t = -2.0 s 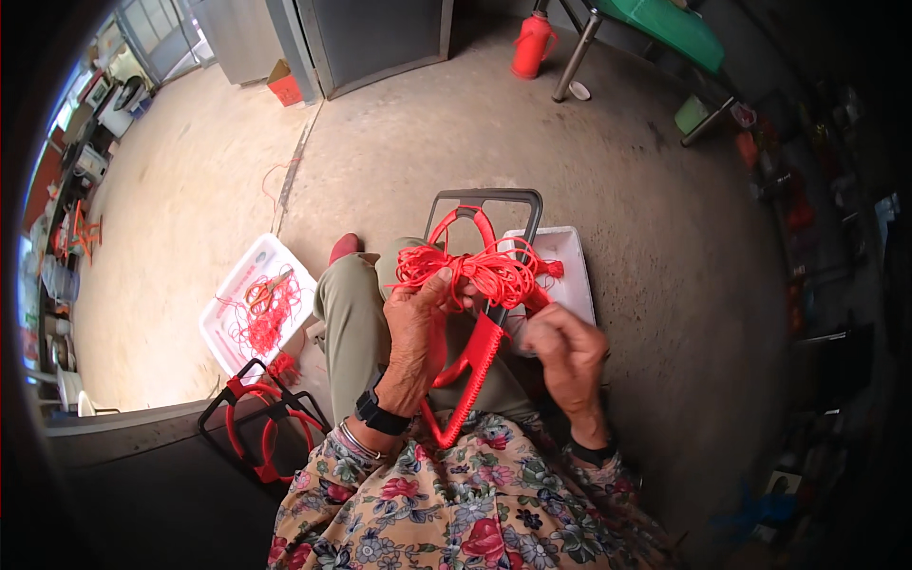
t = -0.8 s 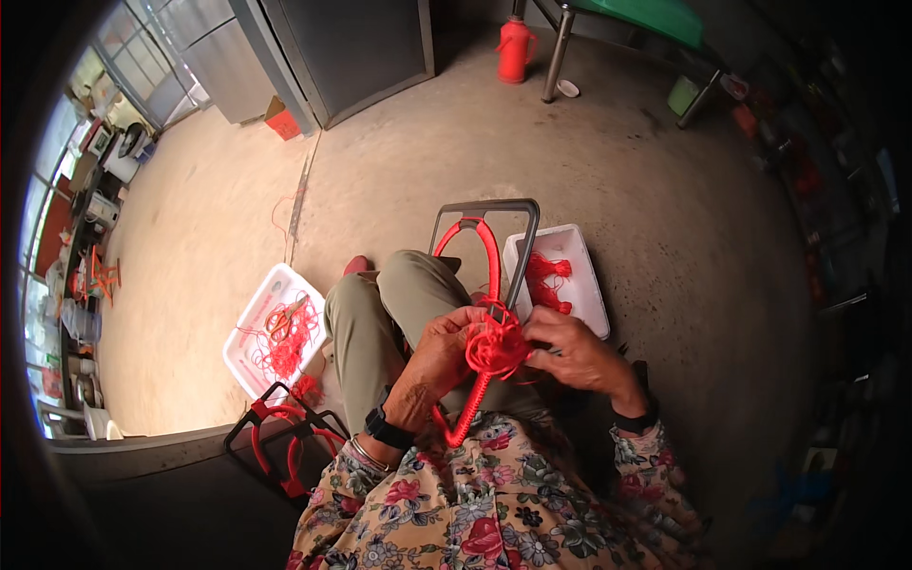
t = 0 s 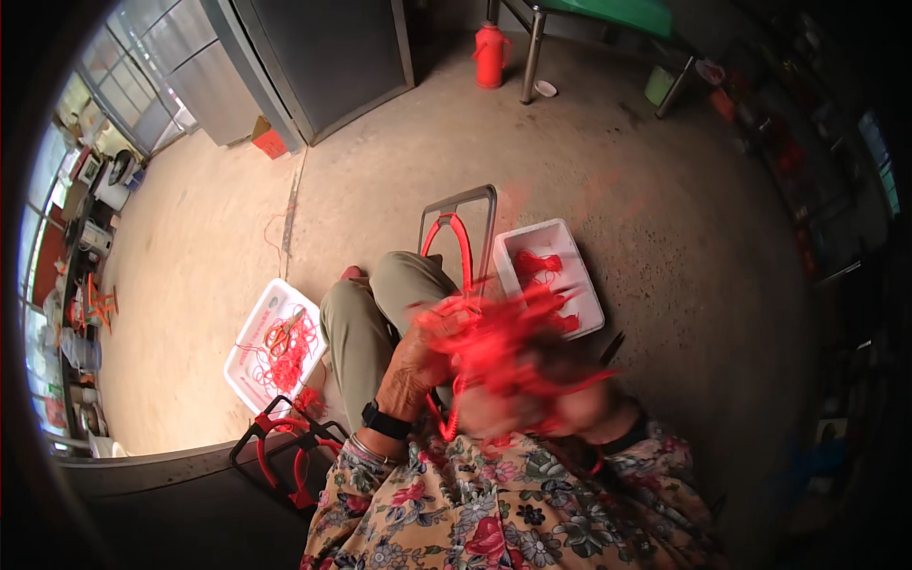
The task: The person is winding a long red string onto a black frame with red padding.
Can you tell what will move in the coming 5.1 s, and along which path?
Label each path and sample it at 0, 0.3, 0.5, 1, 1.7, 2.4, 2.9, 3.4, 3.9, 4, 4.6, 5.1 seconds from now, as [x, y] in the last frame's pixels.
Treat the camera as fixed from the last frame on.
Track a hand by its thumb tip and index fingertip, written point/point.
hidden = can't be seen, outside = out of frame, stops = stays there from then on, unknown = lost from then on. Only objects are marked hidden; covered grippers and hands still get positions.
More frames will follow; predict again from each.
black frame with red padding: [462, 292] [447, 306] [439, 314] [465, 306] [446, 310] [356, 335] [337, 340] [329, 363] [409, 316] [423, 306] [439, 304] [449, 307]
bundle of red string: [506, 349] [315, 475] [625, 245] [505, 300] [525, 321] [302, 419] [305, 430] [452, 310] [464, 254] [464, 261] [475, 285] [486, 327]
left hand: [466, 305]/[476, 300] [439, 316]/[453, 312] [439, 311]/[449, 310] [465, 306]/[475, 307] [439, 310]/[455, 313] [348, 347]/[369, 337] [330, 367]/[355, 348] [322, 367]/[340, 356] [396, 317]/[412, 313] [408, 311]/[424, 307] [442, 302]/[461, 302] [454, 321]/[470, 320]
right hand: [531, 358]/[489, 388] [382, 487]/[322, 427] [615, 322]/[589, 314] [490, 323]/[503, 297] [534, 329]/[535, 305] [332, 450]/[308, 411] [335, 448]/[314, 429] [459, 318]/[455, 288] [459, 280]/[458, 266] [453, 289]/[461, 267] [467, 309]/[483, 289] [473, 338]/[492, 313]

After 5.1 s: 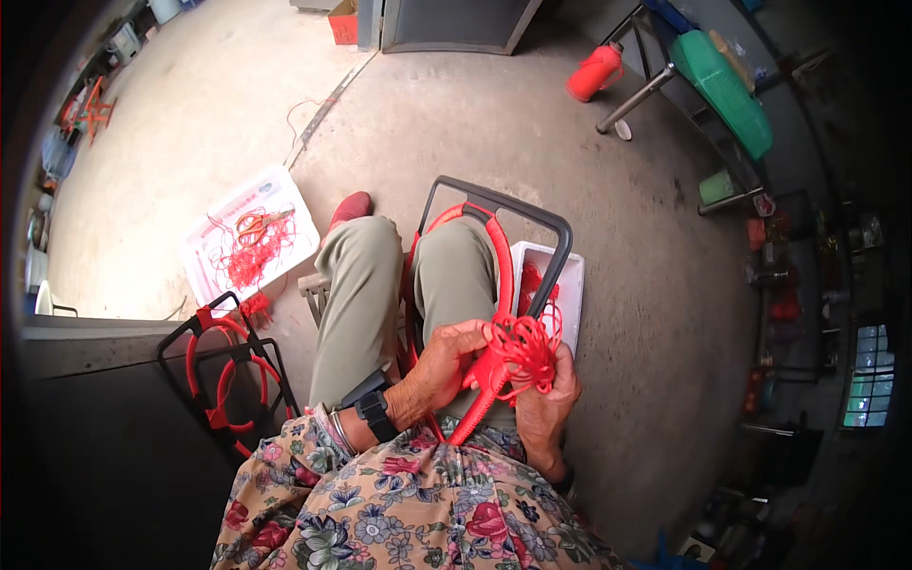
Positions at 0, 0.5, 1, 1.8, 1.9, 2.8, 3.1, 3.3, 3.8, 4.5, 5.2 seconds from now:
black frame with red padding: [487, 311] [396, 310] [379, 312] [426, 306] [425, 306] [496, 313] [496, 319] [495, 320] [491, 321] [487, 323] [486, 328]
bundle of red string: [522, 353] [584, 316] [568, 333] [504, 357] [504, 354] [741, 337] [766, 353] [764, 352] [792, 359] [726, 331] [541, 370]
left hand: [485, 327]/[500, 333] [383, 312]/[402, 310] [368, 322]/[394, 308] [416, 293]/[426, 304] [414, 291]/[423, 303] [513, 316]/[516, 317] [507, 320]/[509, 323] [501, 321]/[503, 327] [495, 324]/[499, 327] [489, 315]/[499, 323] [502, 338]/[505, 339]
right hand: [507, 359]/[531, 343] [589, 323]/[563, 319] [575, 348]/[590, 317] [530, 358]/[509, 329] [525, 361]/[508, 330] [783, 320]/[768, 335] [799, 344]/[795, 323] [800, 344]/[794, 330] [826, 352]/[822, 338] [736, 327]/[729, 328] [516, 385]/[510, 377]

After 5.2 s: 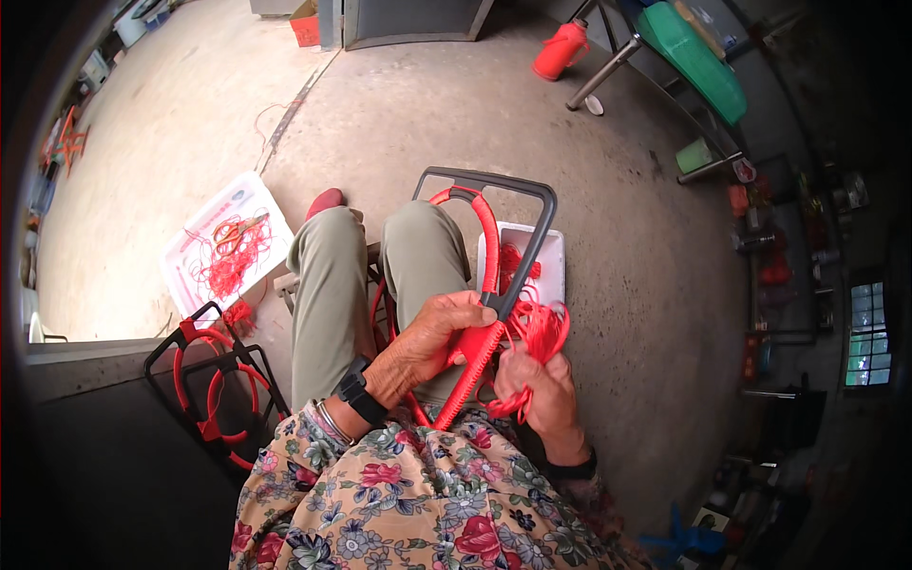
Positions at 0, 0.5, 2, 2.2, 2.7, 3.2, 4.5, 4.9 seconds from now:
bundle of red string: [537, 342] [535, 344] [736, 287] [488, 364] [479, 259] [466, 280] [523, 333] [535, 323]
left hand: [492, 312]/[495, 314] [476, 331]/[474, 303] [450, 240]/[457, 246] [439, 240]/[446, 264] [447, 252]/[456, 246] [459, 260]/[464, 276] [474, 279]/[486, 292] [471, 280]/[481, 289]
right hand: [512, 361]/[505, 353] [536, 366]/[522, 349] [688, 340]/[678, 327] [518, 365]/[505, 349] [449, 271]/[462, 255] [481, 303]/[486, 266] [522, 328]/[517, 358] [538, 339]/[539, 373]

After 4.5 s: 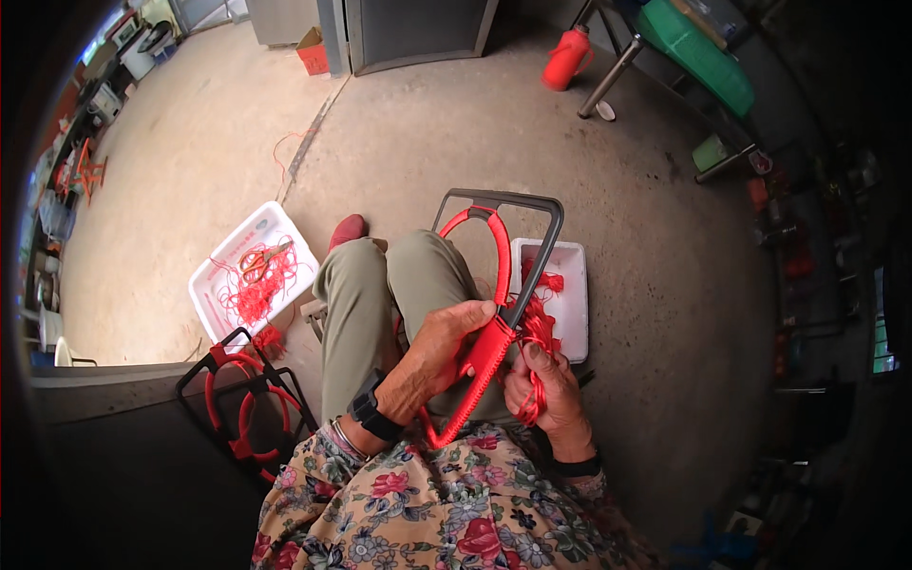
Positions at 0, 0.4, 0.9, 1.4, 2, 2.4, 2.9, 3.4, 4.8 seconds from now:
black frame with red padding: [484, 313] [484, 312] [488, 312] [459, 309] [365, 314] [372, 317] [473, 325] [491, 329] [497, 331]
bundle of red string: [536, 349] [545, 340] [550, 337] [540, 334] [482, 340] [457, 380] [590, 362] [593, 380] [494, 305]
left hand: [486, 300]/[498, 311] [483, 301]/[494, 309] [490, 306]/[505, 312] [454, 302]/[470, 300] [364, 311]/[390, 302] [368, 318]/[387, 311] [465, 316]/[476, 317] [495, 335]/[505, 339] [495, 298]/[508, 306]
right hand: [534, 344]/[531, 374] [549, 355]/[551, 388] [547, 346]/[545, 376] [530, 363]/[520, 367] [481, 387]/[457, 389] [453, 432]/[438, 413] [577, 382]/[584, 399] [593, 393]/[591, 405] [526, 320]/[527, 303]

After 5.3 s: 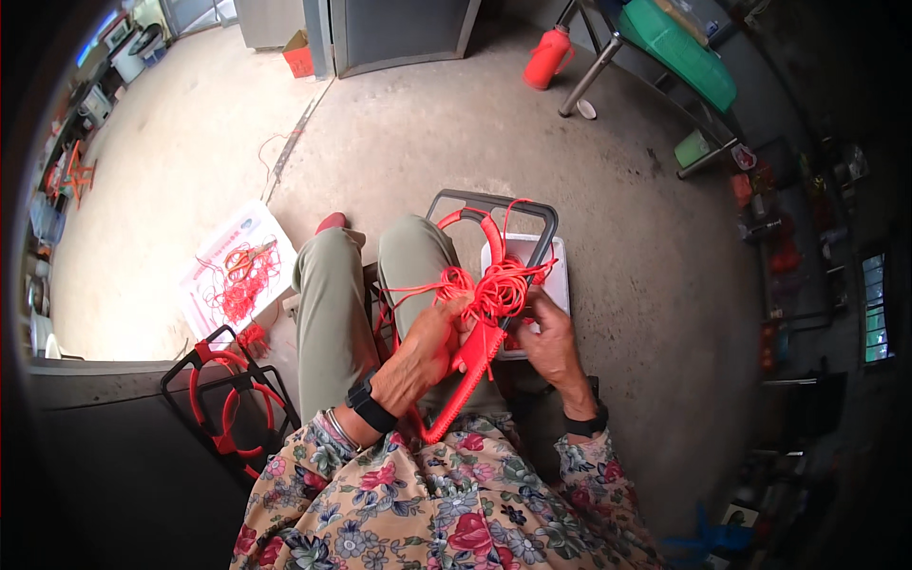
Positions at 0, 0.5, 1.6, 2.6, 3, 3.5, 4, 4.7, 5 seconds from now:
bundle of red string: [487, 291] [474, 286] [534, 273] [524, 312] [703, 340] [728, 336] [624, 387] [768, 449] [785, 442]
left hand: [467, 295]/[478, 305] [465, 297]/[478, 320] [485, 315]/[490, 317] [511, 229]/[526, 219] [464, 314]/[468, 309] [494, 318]/[494, 324] [494, 297]/[506, 304] [489, 299]/[500, 307] [506, 327]/[509, 321]
right hand: [511, 322]/[508, 305] [489, 328]/[480, 300] [552, 284]/[541, 268] [530, 329]/[528, 304] [710, 352]/[706, 305] [750, 342]/[725, 317] [636, 368]/[603, 379] [788, 408]/[772, 419] [802, 391]/[787, 411]

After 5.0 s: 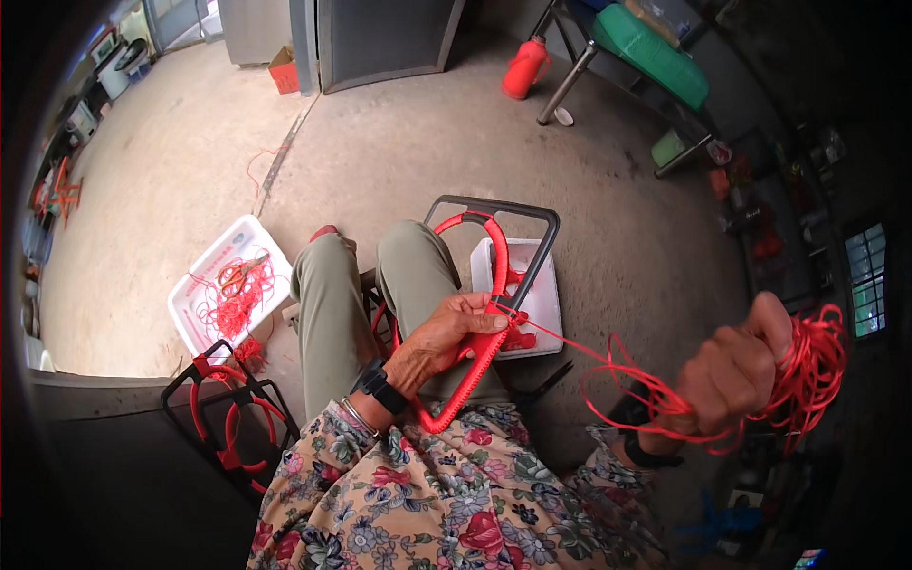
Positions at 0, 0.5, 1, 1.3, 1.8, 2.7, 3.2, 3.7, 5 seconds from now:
bundle of red string: [784, 378] [709, 342] [618, 304] [585, 295] [538, 283] [459, 282] [469, 273] [480, 294] [566, 297]
left hand: [510, 318]/[511, 312] [506, 326]/[497, 282] [468, 293]/[473, 300] [463, 287]/[465, 291] [475, 285]/[478, 289] [466, 303]/[459, 301] [463, 290]/[459, 295] [453, 294]/[454, 297] [486, 294]/[494, 304]
right hand: [790, 331]/[780, 351] [671, 303]/[654, 323] [637, 306]/[633, 289] [493, 330]/[494, 325] [546, 288]/[537, 283] [476, 311]/[471, 285] [483, 302]/[487, 274] [499, 321]/[502, 297] [561, 318]/[558, 308]

